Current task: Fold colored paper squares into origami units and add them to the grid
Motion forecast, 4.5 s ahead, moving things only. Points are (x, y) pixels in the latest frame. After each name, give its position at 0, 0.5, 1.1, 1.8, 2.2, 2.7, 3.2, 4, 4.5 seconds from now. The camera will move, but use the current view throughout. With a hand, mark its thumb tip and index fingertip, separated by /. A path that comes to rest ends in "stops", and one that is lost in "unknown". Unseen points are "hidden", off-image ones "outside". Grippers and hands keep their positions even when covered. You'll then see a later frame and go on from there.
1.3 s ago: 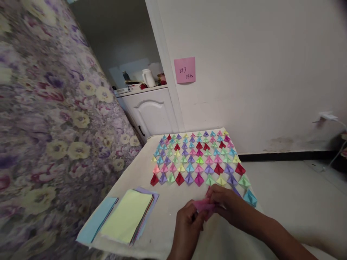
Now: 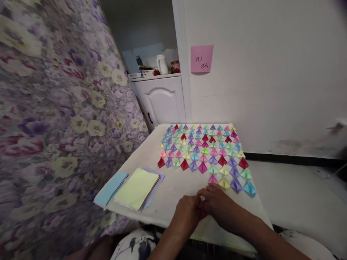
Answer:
pink origami paper: (202, 210) (201, 211) (197, 201) (194, 193) (199, 187) (199, 187) (206, 184) (206, 180) (203, 177)
left hand: (202, 211)/(202, 212) (204, 212)/(199, 210) (185, 200)/(191, 197) (185, 193)/(194, 191) (190, 181)/(194, 187) (197, 186)/(195, 188) (197, 179)/(196, 187) (207, 181)/(206, 185) (204, 178)/(204, 180)
right hand: (207, 208)/(202, 214) (208, 208)/(199, 212) (211, 203)/(198, 203) (212, 205)/(195, 196) (204, 194)/(204, 198) (206, 195)/(202, 174) (207, 191)/(205, 177) (208, 188)/(207, 178) (208, 185)/(207, 178)

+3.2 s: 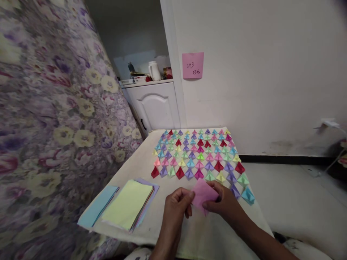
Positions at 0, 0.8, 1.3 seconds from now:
pink origami paper: (204, 196) (203, 192) (199, 189)
left hand: (194, 191)/(193, 200) (204, 192)/(203, 197) (201, 189)/(201, 191)

